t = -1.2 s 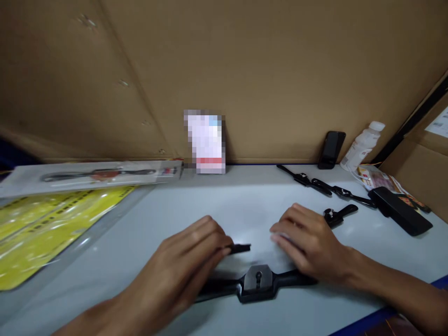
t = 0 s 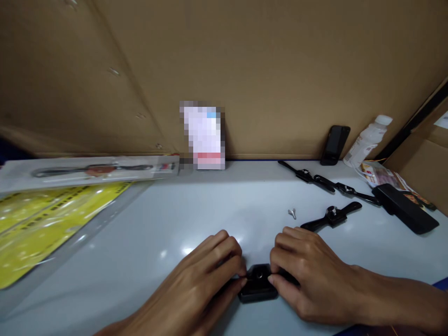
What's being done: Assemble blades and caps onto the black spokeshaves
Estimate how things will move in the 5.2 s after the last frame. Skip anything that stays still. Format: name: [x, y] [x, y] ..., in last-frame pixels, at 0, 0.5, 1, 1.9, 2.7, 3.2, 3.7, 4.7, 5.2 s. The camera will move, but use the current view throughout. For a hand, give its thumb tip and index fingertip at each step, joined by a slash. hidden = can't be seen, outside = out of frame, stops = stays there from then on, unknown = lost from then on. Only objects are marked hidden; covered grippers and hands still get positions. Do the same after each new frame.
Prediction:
black spokeshave: [258, 286] [258, 286] [258, 286] [258, 286] [256, 286] [253, 293] [259, 286] [260, 281] [262, 281]
black spokeshave cap: [258, 279] [259, 281] [259, 281] [259, 281] [254, 275] [251, 290] [259, 282] [258, 277] [261, 277]
silver thumb screw: [292, 213] [292, 212] [293, 212] [280, 221] [259, 300] [253, 287] [262, 262] [256, 263] [257, 265]
left hand: [237, 267]/[242, 287] [232, 268]/[241, 281] [228, 253]/[235, 268] [231, 258]/[241, 266] [228, 291]/[261, 290] [232, 279]/[247, 298] [253, 293]/[259, 263] [251, 284]/[254, 268] [249, 287]/[255, 269]
right hand: [272, 276]/[275, 281] [282, 233]/[285, 245] [303, 209]/[291, 211] [285, 220]/[290, 230] [264, 284]/[279, 305] [255, 288]/[250, 291] [262, 257]/[259, 268] [260, 262]/[261, 275] [258, 265]/[261, 271]

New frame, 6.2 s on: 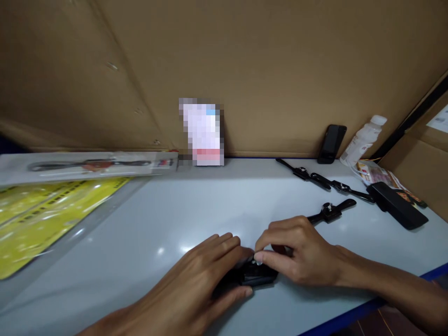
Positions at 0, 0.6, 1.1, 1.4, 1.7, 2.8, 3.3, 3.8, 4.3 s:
right hand: [256, 253]/[256, 267] [255, 256]/[266, 266] [254, 265]/[263, 279] [260, 260]/[253, 270] [256, 273]/[271, 278] [254, 267]/[269, 276] [273, 253]/[282, 259] [273, 259]/[274, 261] [277, 273]/[270, 263]

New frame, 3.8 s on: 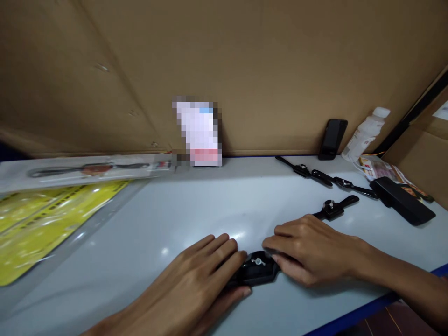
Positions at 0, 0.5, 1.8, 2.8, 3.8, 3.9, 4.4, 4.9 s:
silver thumb screw: [258, 261] [258, 261] [258, 262] hidden [267, 261] [267, 261] [268, 261] [263, 260]
left hand: [248, 274]/[248, 266] [247, 277]/[254, 256] [247, 274]/[256, 254] [249, 273]/[253, 261] [247, 267]/[261, 244] [247, 268]/[262, 242] [249, 273]/[255, 245] [237, 262]/[247, 255]
right hand: [275, 259]/[275, 261] [279, 273]/[272, 262] [276, 270]/[261, 272] [275, 266]/[252, 259] [264, 271]/[268, 263] [264, 272]/[268, 262] [265, 267]/[274, 265] [269, 237]/[272, 226]

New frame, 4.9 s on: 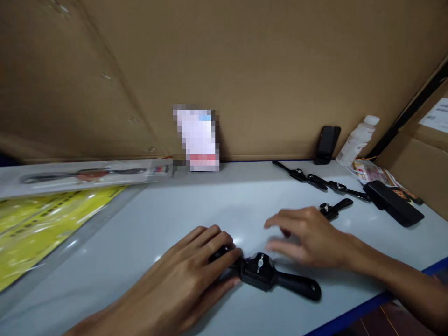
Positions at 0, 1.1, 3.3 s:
black spokeshave: [258, 272] [234, 202] [269, 218]
black spokeshave cap: [259, 267] [233, 199] [270, 218]
silver thumb screw: [260, 263] [232, 196] [274, 218]
black spokeshave: [338, 188] [342, 187] [252, 251]
left hand: [234, 266]/[244, 259] [208, 219]/[218, 215] [248, 269]/[234, 252]
right hand: [265, 240]/[268, 230] [329, 184]/[331, 176] [263, 252]/[273, 257]

